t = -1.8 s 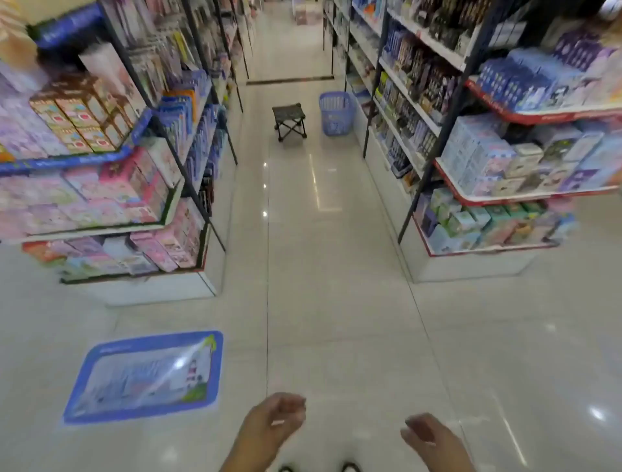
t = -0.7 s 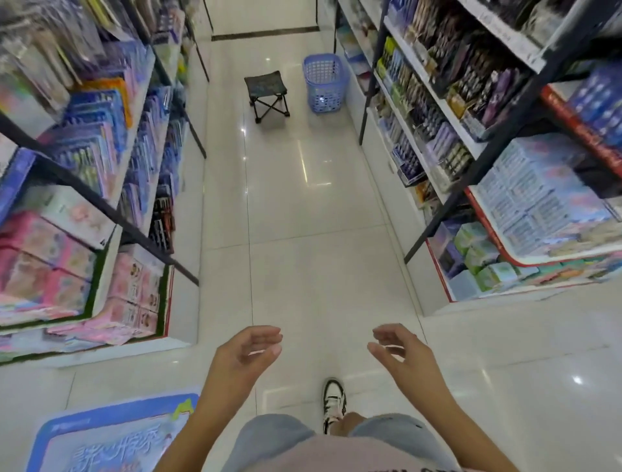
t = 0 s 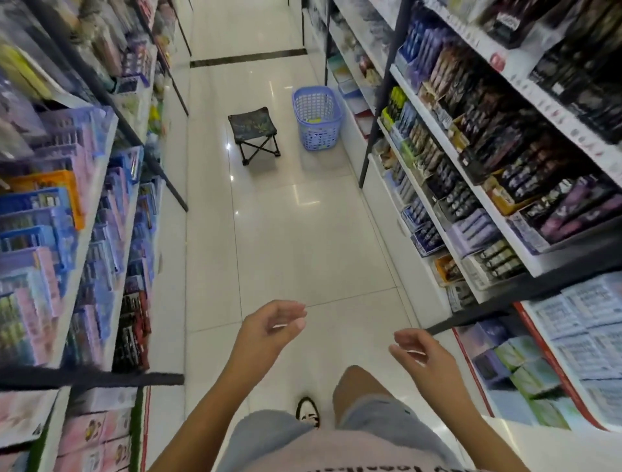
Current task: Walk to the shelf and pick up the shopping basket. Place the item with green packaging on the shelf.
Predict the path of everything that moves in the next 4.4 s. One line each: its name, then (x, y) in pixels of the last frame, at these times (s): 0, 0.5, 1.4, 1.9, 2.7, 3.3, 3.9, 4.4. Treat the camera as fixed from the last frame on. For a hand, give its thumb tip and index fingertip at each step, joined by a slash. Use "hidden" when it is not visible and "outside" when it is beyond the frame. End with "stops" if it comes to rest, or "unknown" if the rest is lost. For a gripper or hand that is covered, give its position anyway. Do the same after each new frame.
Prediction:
left hand: (303, 321)/(305, 309) (277, 188)/(277, 181) (236, 53)/(237, 50) (224, 22)/(225, 19) outside (313, 50)/(315, 48) (325, 117)/(327, 117) (326, 124)/(328, 125)
right hand: (390, 348)/(393, 339) (315, 177)/(315, 172) (276, 63)/(278, 59) (254, 22)/(254, 16) (299, 26)/(301, 26) (320, 72)/(324, 78) (322, 124)/(333, 131) (325, 132)/(334, 134)

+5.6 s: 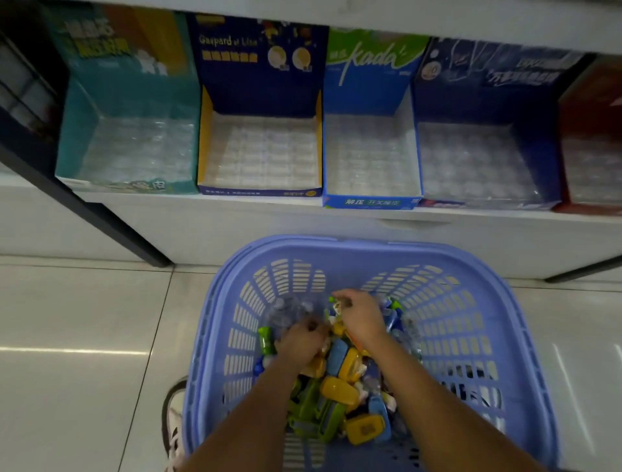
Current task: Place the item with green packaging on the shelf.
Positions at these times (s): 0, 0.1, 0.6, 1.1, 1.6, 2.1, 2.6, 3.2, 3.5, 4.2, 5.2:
left hand: (327, 322)/(320, 328) (339, 324)/(326, 329) (343, 331)/(324, 351) (332, 367)/(314, 349) (294, 353)/(288, 352) (285, 352)/(249, 340) (290, 348)/(270, 354) (302, 320)/(294, 331) (309, 317)/(300, 334) (408, 363)/(401, 350) (282, 365)/(270, 366)
right hand: (347, 306)/(335, 294) (386, 316)/(386, 299) (387, 379)/(389, 335) (355, 325)/(355, 314) (389, 419)/(396, 409) (398, 419)/(394, 414) (312, 308)/(308, 297) (313, 305)/(334, 317) (311, 309)/(328, 321) (388, 333)/(378, 321) (289, 350)/(294, 347)

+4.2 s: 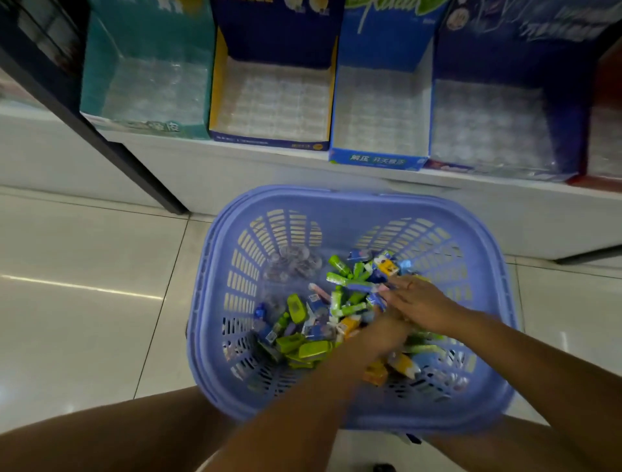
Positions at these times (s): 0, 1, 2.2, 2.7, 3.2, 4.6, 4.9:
lime green cased eraser: hidden hidden hidden hidden hidden (215, 108) (216, 72)
lime green cased eraser: hidden hidden hidden hidden hidden (179, 156) (134, 76)
left hand: (398, 320)/(394, 310) (283, 312)/(272, 313) (404, 305)/(387, 284) (333, 298)/(340, 299) (316, 305)/(300, 296) (211, 135)/(224, 144) (161, 74)/(175, 94)
right hand: (383, 292)/(376, 282) (290, 300)/(295, 298) (396, 282)/(402, 286) (326, 292)/(321, 275) (332, 313)/(326, 300) (195, 115)/(187, 88) (202, 68)/(208, 51)

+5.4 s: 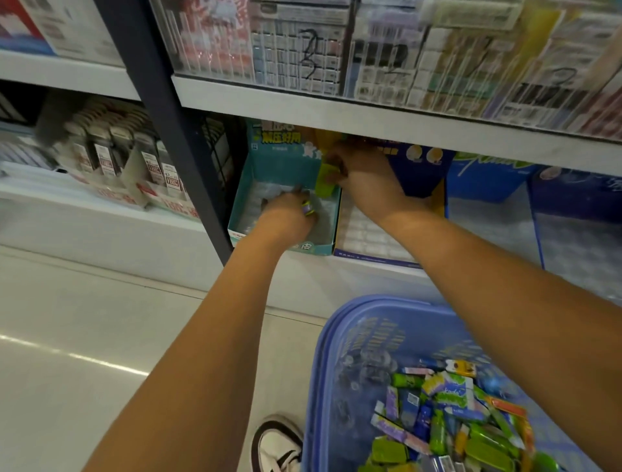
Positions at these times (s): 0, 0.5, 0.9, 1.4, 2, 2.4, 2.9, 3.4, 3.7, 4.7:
lime green cased eraser: (307, 207) (303, 203) (302, 187) (323, 193) (313, 187) (321, 191) stops
lime green cased eraser: (389, 451) (389, 451) (389, 451) (389, 451) (389, 451) (389, 451) (389, 451) (389, 451) (392, 449) (287, 225)
left hand: (309, 208)/(303, 192) (304, 209)/(304, 195) (323, 210)/(313, 214) (311, 224)/(300, 201) (295, 219)/(294, 216) (299, 223)/(298, 207) (303, 215)/(304, 199) (397, 420)/(386, 416) (395, 461)/(389, 434) (296, 229)/(283, 235)
right hand: (335, 169)/(330, 158) (339, 171)/(340, 168) (303, 173)/(296, 165) (320, 182)/(323, 175) (327, 194)/(316, 162) (336, 189)/(325, 160) (336, 215)/(337, 168) (486, 455)/(472, 420) (488, 448)/(461, 421) (344, 205)/(349, 187)

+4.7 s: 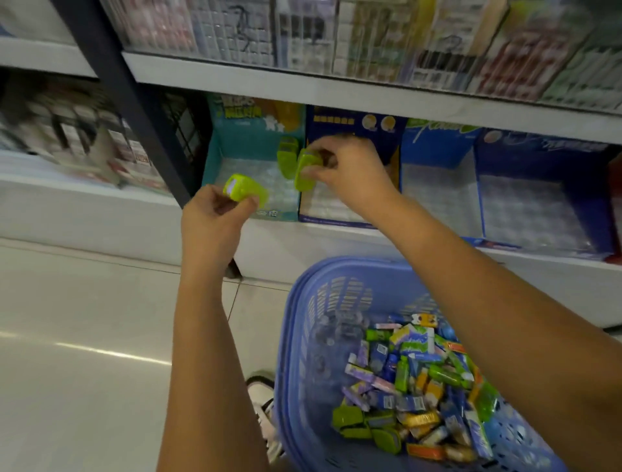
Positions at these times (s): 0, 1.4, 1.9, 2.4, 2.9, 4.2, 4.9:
lime green cased eraser: (307, 169) (286, 167) (283, 160) stops
lime green cased eraser: (245, 190) (256, 192) (264, 177) (285, 174) (284, 176) (282, 170) (282, 170)
lime green cased eraser: (347, 417) (347, 417) (347, 417) (347, 417) (347, 417) hidden (369, 379)
left hand: (256, 195)/(243, 200) (251, 192)/(246, 182) (257, 180)/(255, 166) (272, 208)/(272, 198) (273, 210)/(271, 195) (350, 405)/(350, 398) (369, 377)/(366, 385)
right hand: (301, 172)/(306, 156) (287, 162)/(284, 150) (267, 157)/(262, 147) (285, 167)/(282, 154) (282, 169)/(291, 169) (386, 402)/(375, 399) (410, 334)/(400, 323)

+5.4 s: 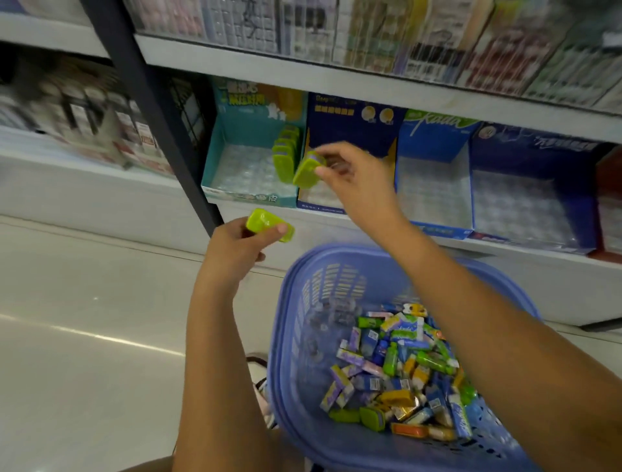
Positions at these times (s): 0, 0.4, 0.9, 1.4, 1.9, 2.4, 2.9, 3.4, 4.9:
lime green cased eraser: (308, 170) (284, 173) (283, 174) (280, 163) stops
lime green cased eraser: (269, 225) (232, 207) (257, 192) (282, 167) (279, 180) stops
lime green cased eraser: (372, 418) (372, 418) (372, 418) (372, 418) (372, 418) (372, 418) (372, 418) (372, 418) (329, 305)
left hand: (283, 224)/(279, 230) (249, 213)/(245, 210) (257, 203)/(257, 193) (270, 186)/(265, 164) (273, 205)/(271, 185) (262, 194)/(266, 176) (275, 145)/(282, 155) (391, 320)/(387, 334) (334, 307)/(336, 306)
right hand: (317, 170)/(313, 155) (288, 167)/(283, 154) (285, 166)/(287, 159) (286, 168)/(281, 144) (283, 178)/(276, 157) (292, 182)/(282, 159) (289, 204)/(288, 157) (426, 340)/(429, 347) (347, 402)/(351, 405)

